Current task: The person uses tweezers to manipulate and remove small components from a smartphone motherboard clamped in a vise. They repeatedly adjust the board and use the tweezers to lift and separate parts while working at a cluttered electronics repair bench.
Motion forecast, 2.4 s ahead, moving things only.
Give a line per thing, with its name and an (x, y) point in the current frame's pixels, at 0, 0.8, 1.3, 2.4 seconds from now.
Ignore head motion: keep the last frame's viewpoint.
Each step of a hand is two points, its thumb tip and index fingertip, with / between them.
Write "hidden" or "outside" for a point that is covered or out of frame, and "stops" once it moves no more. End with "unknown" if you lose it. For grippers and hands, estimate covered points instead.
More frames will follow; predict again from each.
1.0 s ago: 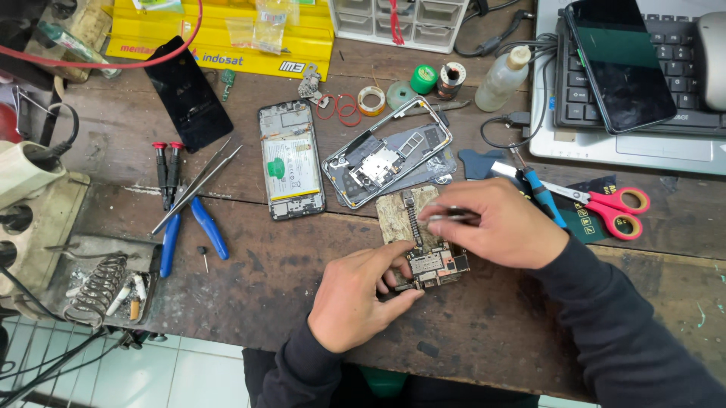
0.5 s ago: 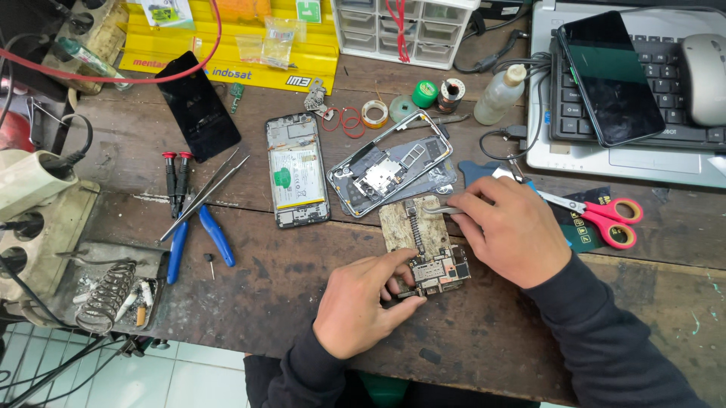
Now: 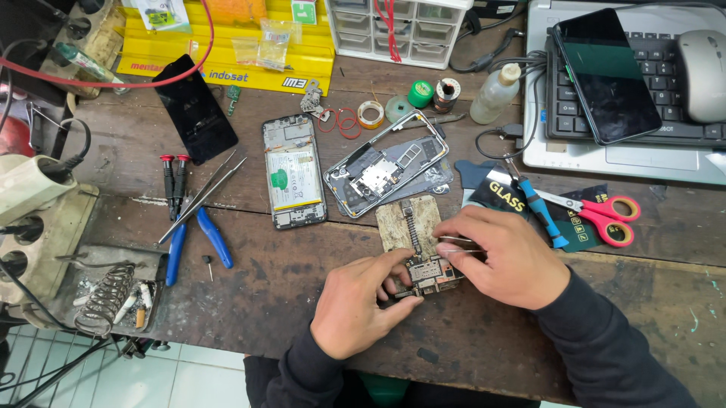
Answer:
left hand: (418, 299)/(414, 256) (404, 264)/(409, 214) (412, 259)/(418, 203) (409, 255)/(412, 201)
right hand: (443, 248)/(437, 235) (431, 263)/(433, 259) stops

